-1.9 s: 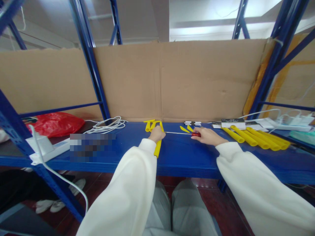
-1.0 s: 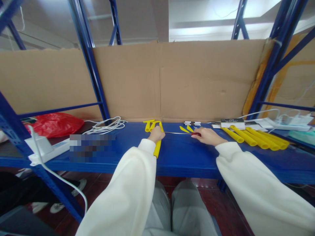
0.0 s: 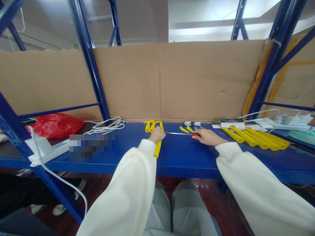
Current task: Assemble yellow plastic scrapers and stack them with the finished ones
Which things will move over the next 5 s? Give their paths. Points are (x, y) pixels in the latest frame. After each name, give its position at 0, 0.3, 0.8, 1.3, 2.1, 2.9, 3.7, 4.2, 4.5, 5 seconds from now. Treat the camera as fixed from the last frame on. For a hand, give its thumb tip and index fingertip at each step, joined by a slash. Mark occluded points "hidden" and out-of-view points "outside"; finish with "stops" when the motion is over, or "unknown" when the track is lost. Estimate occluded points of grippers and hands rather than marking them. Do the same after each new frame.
yellow plastic scraper: (159, 142) (159, 142) (159, 142) (159, 143) (160, 142) (162, 140) stops
red-handled screwdriver: (188, 134) (188, 135) (188, 134) (188, 134) (189, 135) (195, 133) (195, 133) (195, 132) (196, 132) (196, 135)
left hand: (162, 135)/(161, 133) (162, 135)/(161, 133) (162, 135)/(161, 133) (162, 135)/(161, 133) (165, 134)/(162, 133) (165, 129)/(160, 133) (133, 125)/(125, 122) (134, 125)/(128, 122) (157, 127)/(153, 128) (166, 135)/(163, 136)
right hand: (192, 135)/(193, 137) (193, 137)/(193, 135) (192, 135)/(193, 137) (192, 136)/(194, 137) (193, 136)/(195, 137) (198, 135)/(202, 135) (199, 135)/(202, 136) (198, 135)/(202, 135) (200, 135)/(203, 135) (202, 137)/(202, 136)

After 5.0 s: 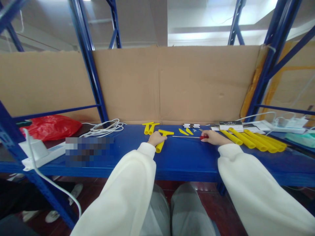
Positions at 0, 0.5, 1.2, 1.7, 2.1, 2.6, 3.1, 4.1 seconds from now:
yellow plastic scraper: (162, 141) (162, 131) (165, 136) (164, 134) (165, 134) (166, 135) stops
left hand: (165, 137)/(162, 139) (165, 128)/(165, 124) (163, 138)/(167, 129) (162, 137)/(165, 132) (163, 137)/(166, 131) (164, 138)/(167, 132) (163, 137)/(166, 131) (165, 138)/(169, 133)
right hand: (201, 139)/(202, 138) (198, 136)/(199, 137) (197, 129)/(192, 128) (197, 131)/(193, 132) (198, 132)/(193, 132) (198, 134)/(198, 134) (188, 129)/(187, 131) (177, 133)/(178, 136)

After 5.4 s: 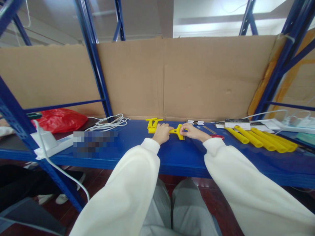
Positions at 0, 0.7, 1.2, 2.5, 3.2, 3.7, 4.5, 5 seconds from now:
yellow plastic scraper: (171, 132) (171, 131) (171, 129) (172, 123) (167, 134) (168, 135) (169, 137) (169, 137)
left hand: (168, 133)/(173, 130) (167, 132)/(172, 128) (167, 131)/(171, 126) (171, 128)/(179, 120) (171, 129)/(168, 119) (174, 130)/(171, 120) (176, 132)/(173, 123) (176, 133)/(174, 123)
right hand: (180, 132)/(181, 134) (180, 130)/(180, 132) (180, 127)/(180, 123) (192, 123)/(189, 121) (203, 130)/(198, 128) stops

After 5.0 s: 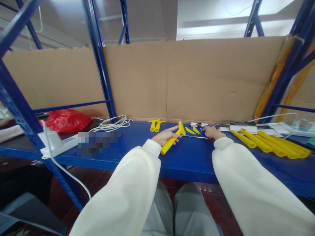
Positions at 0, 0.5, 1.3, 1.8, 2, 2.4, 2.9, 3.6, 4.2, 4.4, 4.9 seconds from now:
left hand: (179, 135)/(178, 125) (182, 138)/(181, 128) (182, 138)/(181, 127) (182, 138)/(181, 127) (182, 138)/(182, 127) (182, 137)/(184, 127) (183, 136)/(184, 126) (183, 136)/(184, 125) (183, 134)/(184, 124) (183, 134)/(184, 123) (172, 132)/(169, 124)
right hand: (205, 132)/(200, 131) (204, 133)/(202, 135) (207, 136)/(205, 136) (195, 128)/(199, 131) (186, 125)/(189, 127) (183, 126)/(187, 128) (182, 126)/(187, 128) (184, 125)/(186, 128) (184, 124)/(185, 130) (184, 122)/(187, 128) (205, 131)/(211, 133)

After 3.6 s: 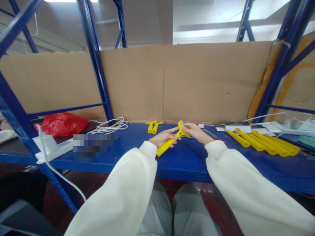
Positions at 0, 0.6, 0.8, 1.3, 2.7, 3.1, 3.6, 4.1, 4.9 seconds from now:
yellow plastic scraper: (171, 140) (171, 140) (171, 139) (165, 138) stops
red-handled screwdriver: (220, 140) (220, 140) (220, 140) (220, 140) (197, 132) stops
left hand: (179, 137)/(181, 126) (180, 135)/(181, 125) (179, 135)/(180, 124) (169, 134)/(166, 125) stops
right hand: (180, 127)/(182, 129) (180, 126)/(181, 131) (180, 124)/(183, 129) (201, 132)/(207, 134) (198, 136)/(204, 135) (198, 136)/(204, 135) (199, 135)/(204, 135) (200, 131)/(200, 134) (201, 133)/(201, 132)

